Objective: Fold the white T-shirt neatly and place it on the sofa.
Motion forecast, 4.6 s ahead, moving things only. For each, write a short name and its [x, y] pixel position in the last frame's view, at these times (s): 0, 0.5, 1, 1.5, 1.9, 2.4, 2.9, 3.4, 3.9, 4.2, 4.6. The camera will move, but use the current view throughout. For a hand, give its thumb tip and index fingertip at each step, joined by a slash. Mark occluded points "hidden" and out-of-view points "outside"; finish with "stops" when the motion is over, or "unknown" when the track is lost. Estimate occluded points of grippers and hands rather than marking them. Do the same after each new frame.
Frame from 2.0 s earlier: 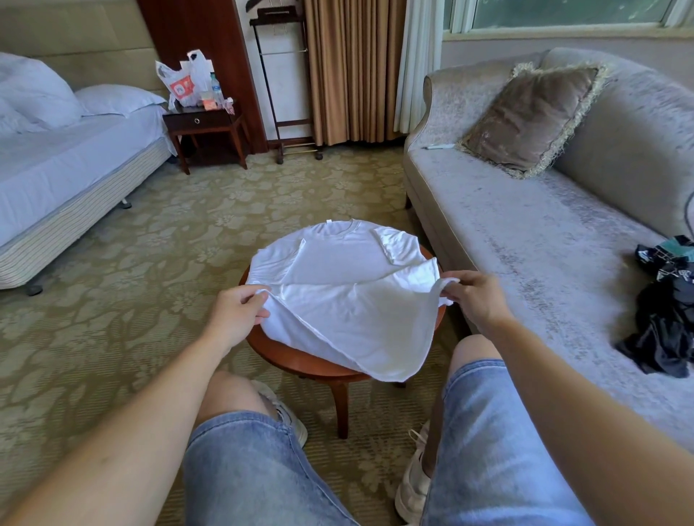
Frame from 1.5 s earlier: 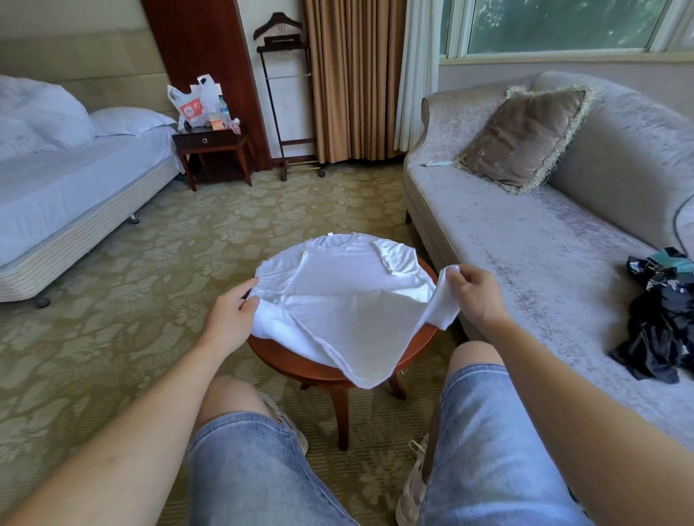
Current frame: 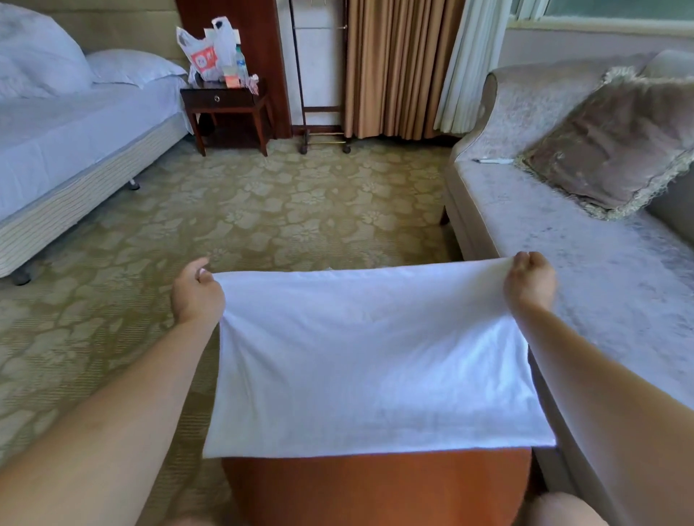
white T-shirt: [374, 363] [370, 358] [368, 351] [380, 389] [380, 393] [380, 394] [374, 394] [377, 392] [346, 392] [379, 393] [407, 398]
left hand: [201, 272]/[206, 260] [266, 271]/[239, 259] [310, 347]/[287, 323] [319, 396]/[291, 364] [314, 397]/[278, 364] [280, 383]/[235, 350] [260, 381]/[256, 342] [264, 386]/[269, 357] [247, 369]/[241, 323] [317, 353]/[306, 301] [446, 370]/[427, 309]
right hand: [527, 256]/[515, 269] [458, 256]/[483, 249] [409, 350]/[426, 328] [428, 395]/[445, 364] [430, 399]/[448, 368] [430, 400]/[447, 368] [421, 399]/[441, 366] [405, 407]/[424, 371] [360, 404]/[383, 366] [434, 397]/[459, 364] [492, 389]/[493, 375]

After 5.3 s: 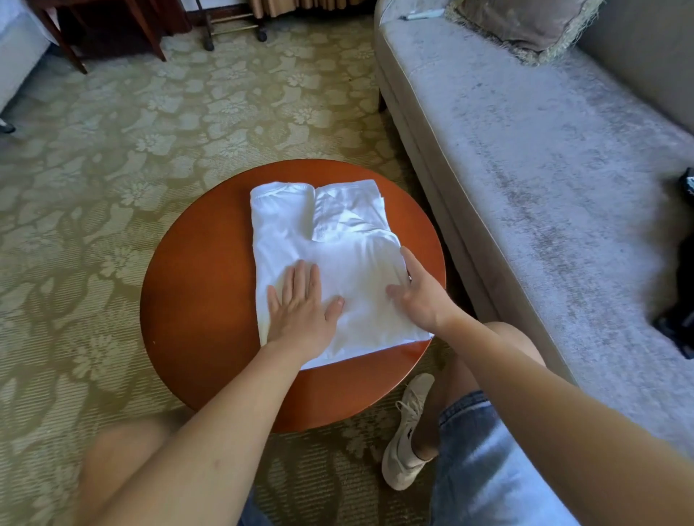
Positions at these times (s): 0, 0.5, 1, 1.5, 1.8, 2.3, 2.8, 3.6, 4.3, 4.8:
white T-shirt: [331, 271] [331, 269] [331, 272] [318, 271] [320, 277] [321, 270] [332, 269] [332, 271] [331, 275] [337, 294]
left hand: [335, 293]/[310, 260] [325, 295]/[301, 258] [315, 304]/[294, 255] [247, 278]/[216, 248] [286, 299]/[233, 275] [276, 284]/[230, 248] [264, 270]/[210, 258] [260, 264]/[221, 243] [255, 270]/[242, 252] [260, 291]/[234, 264]
right hand: [386, 285]/[397, 247] [337, 297]/[330, 269] [346, 267]/[350, 237] [321, 305]/[330, 275] [338, 305]/[339, 282] [340, 246]/[357, 227] [376, 247]/[411, 215] [383, 255]/[385, 209] [377, 257]/[385, 231] [396, 271]/[409, 238]

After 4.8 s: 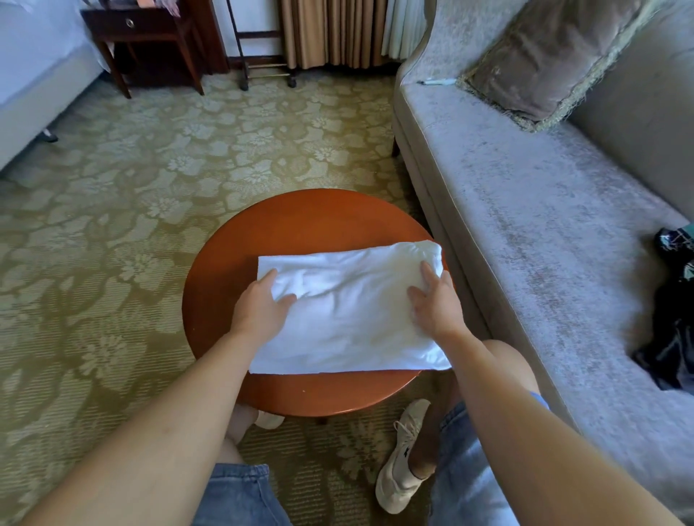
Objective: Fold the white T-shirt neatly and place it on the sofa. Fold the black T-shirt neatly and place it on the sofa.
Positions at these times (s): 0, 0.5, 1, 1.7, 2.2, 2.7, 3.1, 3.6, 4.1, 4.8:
white T-shirt: [349, 310] [441, 277] [685, 373] outside outside stops
black printed T-shirt: [672, 309] [672, 309] [672, 309] [672, 309] [672, 309] [672, 309] [672, 309] outside outside [662, 352]
left hand: [293, 292]/[272, 268] [395, 251]/[367, 202] outside/[684, 259] outside outside [631, 299]/[609, 268] [567, 280]/[550, 258] [563, 277]/[547, 252] [575, 267]/[550, 221] [636, 309]/[617, 323]
right hand: [412, 285]/[424, 259] [560, 287]/[595, 234] outside outside outside outside [682, 298]/outside [688, 312]/outside outside outside

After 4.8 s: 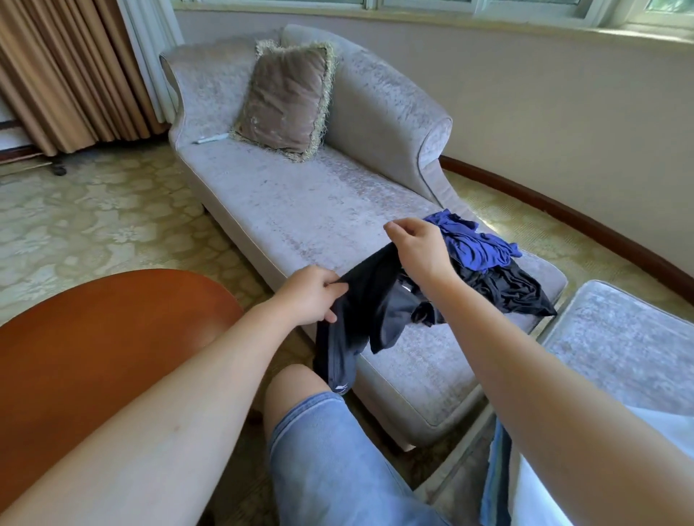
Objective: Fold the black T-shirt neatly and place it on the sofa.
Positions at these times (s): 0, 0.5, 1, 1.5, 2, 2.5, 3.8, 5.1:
black printed T-shirt: [380, 304] [265, 260] outside outside outside [15, 457] [80, 392] [85, 370]
left hand: [343, 284]/[334, 300] [170, 144]/[165, 123] outside outside outside [12, 430]/outside outside outside
right hand: [387, 222]/[385, 237] [256, 131]/[254, 152] outside outside outside [78, 393]/[88, 370] [191, 347]/[216, 319] [87, 323]/[114, 302]

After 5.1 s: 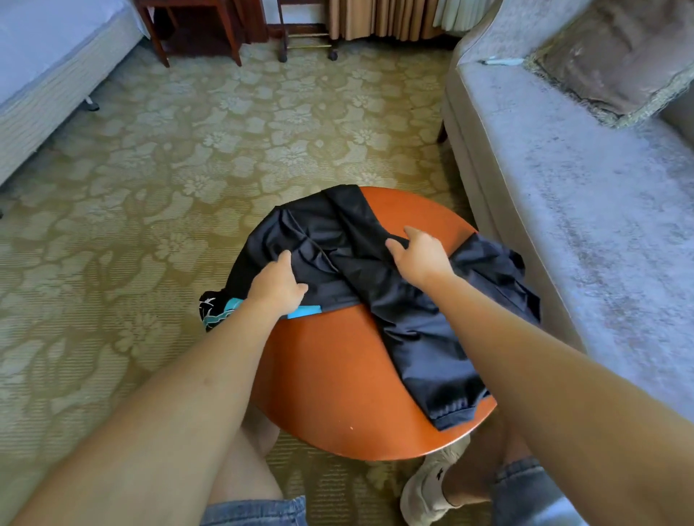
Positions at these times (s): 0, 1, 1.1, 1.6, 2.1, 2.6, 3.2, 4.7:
black printed T-shirt: [374, 282] [371, 291] [370, 294] [377, 210] [391, 290] [381, 287] [421, 298] [419, 300]
left hand: [304, 281]/[287, 256] [295, 276]/[272, 262] [305, 271]/[284, 260] [216, 109]/[227, 108] [319, 314]/[323, 303] [303, 285]/[296, 274] [412, 244]/[401, 268] [311, 272]/[289, 287]
right hand: [389, 238]/[407, 226] [394, 238]/[412, 222] [393, 236]/[413, 227] [406, 146]/[404, 148] [448, 273]/[448, 284] [411, 241]/[400, 237] [444, 248]/[446, 247] [417, 223]/[412, 233]

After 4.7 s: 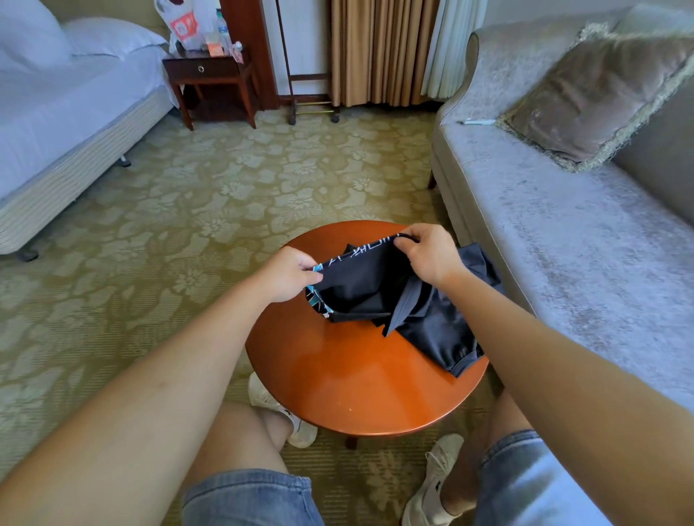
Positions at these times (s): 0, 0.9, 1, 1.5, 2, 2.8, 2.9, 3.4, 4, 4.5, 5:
black printed T-shirt: [401, 295] [415, 276] [418, 273] [426, 263] [422, 287] [338, 75] outside [368, 212] [365, 277] [366, 342] [366, 342]
left hand: [317, 276]/[300, 286] [316, 270]/[321, 268] [315, 268]/[316, 271] [341, 233]/[333, 221] [318, 215]/[322, 216] outside outside [212, 172]/[230, 158] [256, 289]/[251, 291] [284, 431]/[267, 449] [336, 313]/[316, 284]
right hand: [396, 236]/[393, 245] [451, 193]/[443, 200] [455, 190]/[446, 196] [513, 171]/[500, 179] [501, 196]/[499, 214] outside outside [557, 121]/[547, 131] [557, 259]/[553, 259] [577, 420]/[582, 423] [384, 309]/[397, 283]

